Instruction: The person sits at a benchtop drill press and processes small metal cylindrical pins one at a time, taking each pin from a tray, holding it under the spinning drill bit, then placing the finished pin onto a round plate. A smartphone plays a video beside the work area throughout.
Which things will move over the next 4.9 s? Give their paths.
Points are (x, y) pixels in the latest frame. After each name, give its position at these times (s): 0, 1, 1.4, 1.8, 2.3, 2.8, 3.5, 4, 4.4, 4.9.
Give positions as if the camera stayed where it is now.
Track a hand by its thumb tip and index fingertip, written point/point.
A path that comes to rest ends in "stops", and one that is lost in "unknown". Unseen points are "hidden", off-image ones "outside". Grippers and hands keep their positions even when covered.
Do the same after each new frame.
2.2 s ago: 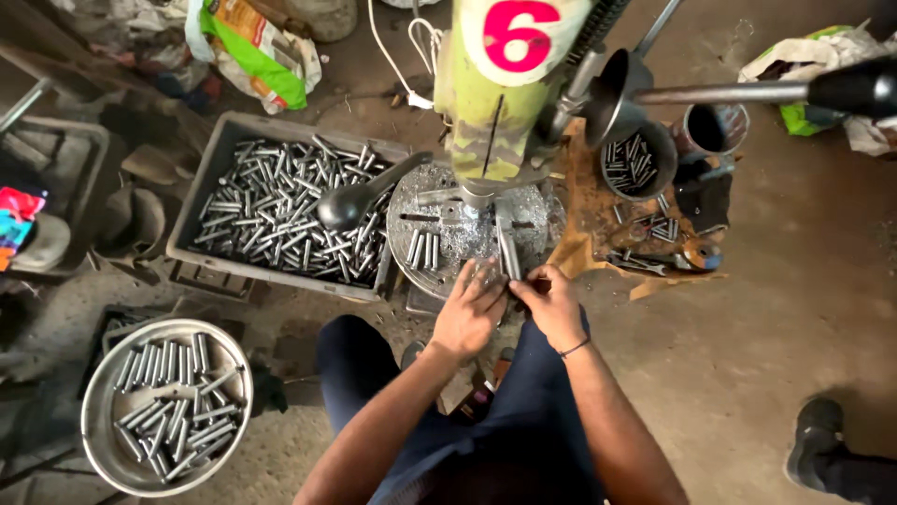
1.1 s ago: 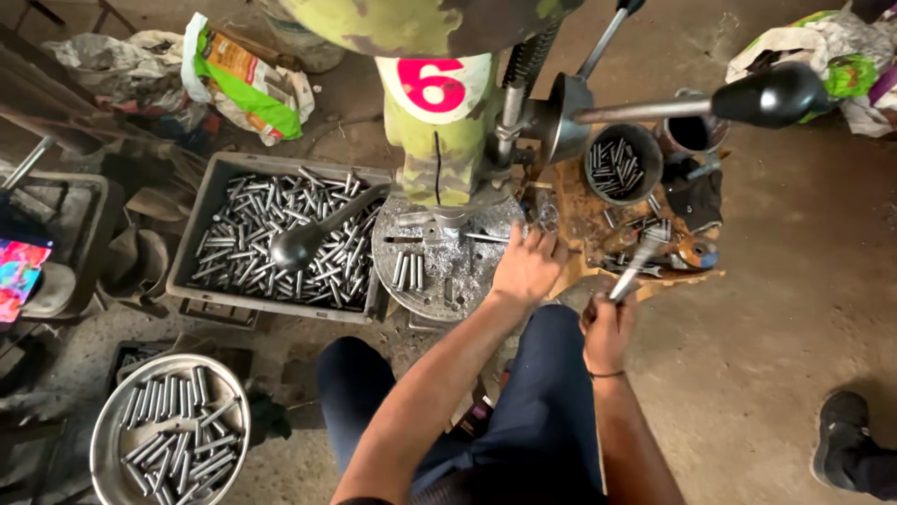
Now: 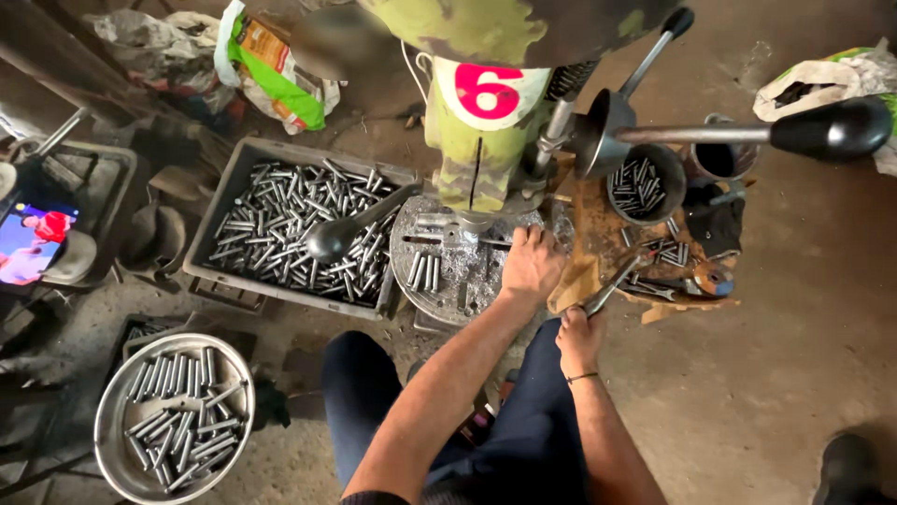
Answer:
thick steel bar with flattened end: (611, 286) (588, 318) (509, 264) (507, 277) stops
thin steel punch rod: (496, 243) (546, 232) (493, 263) (491, 277) stops
left hand: (554, 259)/(551, 252) (599, 283)/(606, 265) (476, 335)/(487, 309) (386, 268)/(372, 267) (399, 238)/(404, 243) (421, 254)/(420, 217) (402, 223)/(399, 216) (384, 240)/(388, 239) (407, 226)/(407, 220) (424, 256)/(421, 231)
right hand: (554, 311)/(556, 309) (589, 315)/(586, 316) (508, 300)/(518, 278) (535, 304)/(535, 295) (533, 321)/(539, 311) (560, 322)/(566, 313) (565, 326)/(569, 318) (558, 324)/(564, 314) (538, 312)/(544, 302) (583, 192)/(620, 160)

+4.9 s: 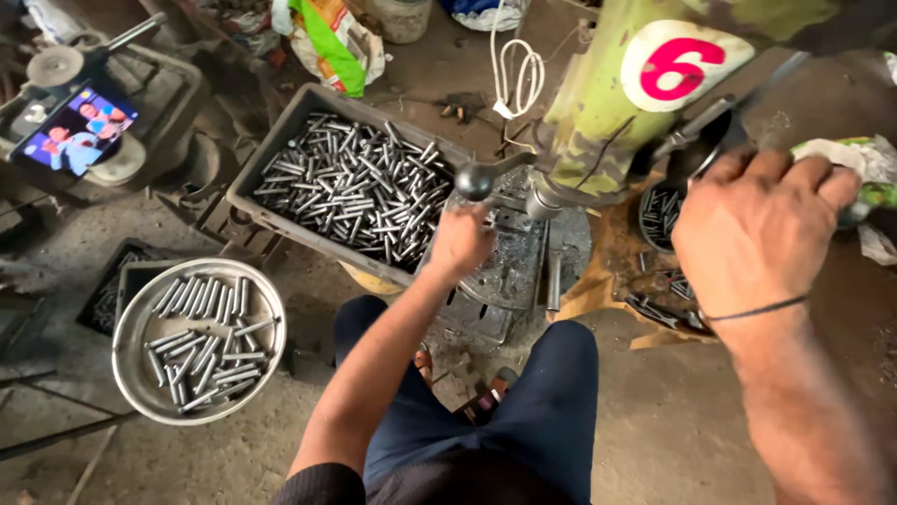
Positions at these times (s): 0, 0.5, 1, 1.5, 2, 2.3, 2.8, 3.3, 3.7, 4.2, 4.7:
left hand: (488, 231)/(491, 206) (512, 256)/(498, 209) stops
right hand: (711, 188)/(759, 164) (675, 218)/(706, 181) (683, 226)/(703, 188) (687, 225)/(703, 187) (686, 226)/(702, 187) (683, 225)/(695, 187) (683, 227)/(695, 187) (681, 223)/(692, 183) (683, 223)/(692, 184) (676, 215)/(695, 179) (672, 214)/(696, 181)

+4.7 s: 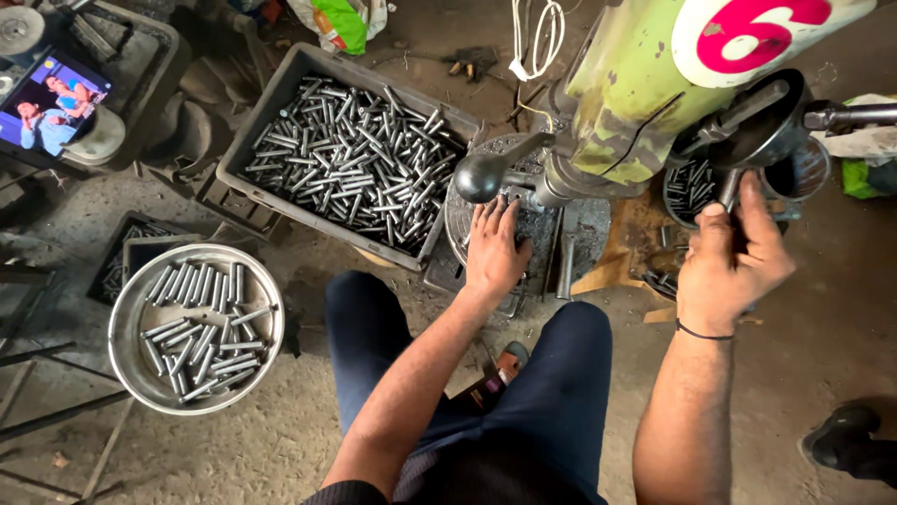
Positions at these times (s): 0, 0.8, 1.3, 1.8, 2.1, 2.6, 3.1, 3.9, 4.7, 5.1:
left hand: (526, 242)/(512, 200) (524, 246)/(532, 207) (533, 240)/(540, 188) (491, 177)/(481, 164) (499, 192)/(495, 150) (534, 235)/(522, 178) (461, 183)/(456, 144) (539, 245)/(527, 217) (495, 208)/(484, 177) (539, 303)/(555, 281)
right hand: (713, 210)/(746, 171) (711, 207)/(743, 173) (710, 206)/(741, 173) (710, 207)/(740, 176) (710, 204)/(741, 174) (710, 205)/(740, 174) (710, 204)/(738, 175) (708, 201)/(737, 176) (706, 196)/(739, 169) (703, 302)/(681, 283)

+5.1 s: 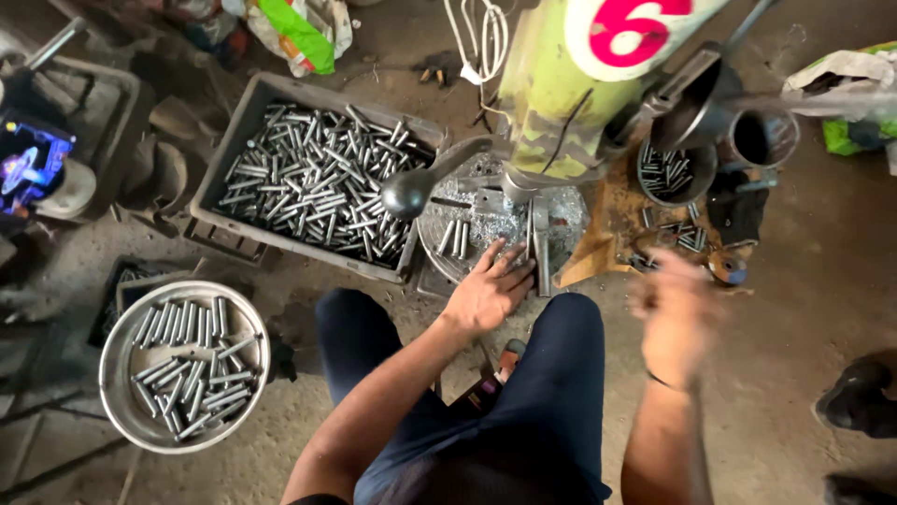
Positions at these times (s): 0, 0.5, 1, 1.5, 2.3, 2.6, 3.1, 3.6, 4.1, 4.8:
thick steel bar with flattened end: (542, 252) (610, 260) (638, 274) (631, 264) (630, 261) (628, 250) (542, 258) stops
thin steel punch rod: (528, 236) (541, 242) (548, 221) (542, 218) (537, 214) (571, 216) (531, 256) stops
left hand: (517, 299)/(531, 276) (572, 316)/(596, 304) (618, 250)/(616, 237) (609, 245)/(608, 226) (613, 241)/(613, 234) (629, 287)/(637, 273) (446, 259)/(437, 243) (440, 223)/(439, 217) (441, 216)/(445, 202) (447, 202)/(447, 201)
right hand: (671, 280)/(649, 263) (608, 297)/(602, 275) (649, 287)/(648, 286) (626, 280)/(626, 268) (599, 277)/(607, 269) (622, 286)/(620, 282) (569, 266)/(565, 255) (587, 278)/(581, 272) (602, 278)/(599, 273) (620, 289)/(611, 289)

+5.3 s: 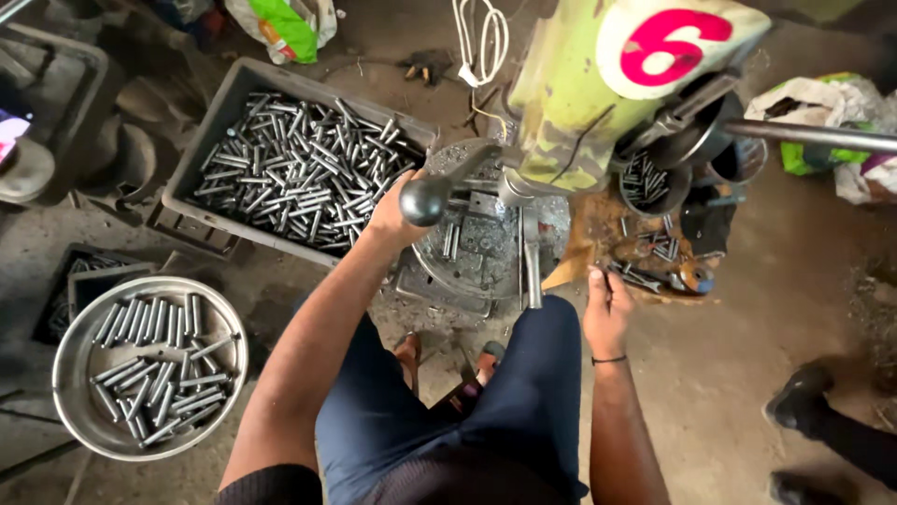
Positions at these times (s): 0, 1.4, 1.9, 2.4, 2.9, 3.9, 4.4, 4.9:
small steel pin: hidden (500, 321) (514, 326) (514, 344) (549, 337) hidden hidden hidden
small steel pin: (448, 240) (448, 240) (448, 240) (448, 240) (448, 240) (426, 240) hidden hidden
left hand: (436, 208)/(441, 194) (490, 335)/(495, 318) (497, 357)/(507, 358) (497, 351)/(522, 358) (494, 345)/(505, 337) (437, 258)/(424, 249) (437, 224)/(439, 213) (442, 220)/(449, 193)
right hand: (597, 276)/(591, 272) (497, 331)/(503, 313) (510, 344)/(519, 336) (514, 346)/(523, 339) (567, 326)/(560, 325) (630, 329)/(632, 323) (618, 332)/(617, 326) (613, 325)/(612, 320)

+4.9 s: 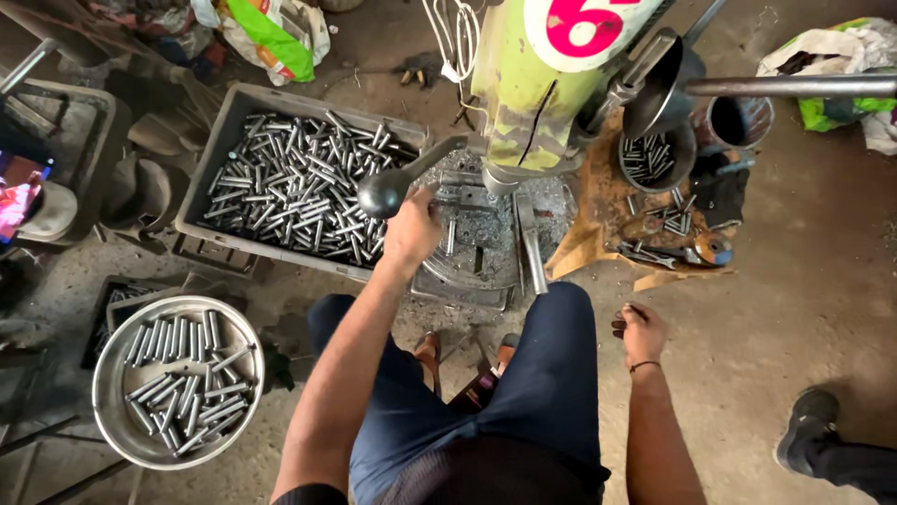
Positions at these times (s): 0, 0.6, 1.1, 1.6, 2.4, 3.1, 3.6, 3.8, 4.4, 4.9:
spoked drill press feed handle: (681, 87) (681, 87) (681, 87) (681, 87) (681, 87) (673, 139) hidden hidden hidden hidden
left hand: (435, 210)/(439, 183) (449, 179)/(449, 170) (387, 202)/(397, 190) (405, 191)/(412, 170) (476, 238)/(453, 192) (354, 258)/(334, 238) (240, 356)/(234, 338) (242, 362)/(242, 350) (237, 362)/(209, 379) (234, 372)/(226, 373)
right hand: (624, 300)/(623, 295) (608, 281)/(609, 276) (618, 286)/(618, 281) (613, 267)/(618, 258) (634, 179)/(664, 136) (658, 186)/(655, 161) (661, 202)/(657, 188) (662, 203)/(658, 190) (664, 198)/(659, 192) (668, 195)/(661, 193)

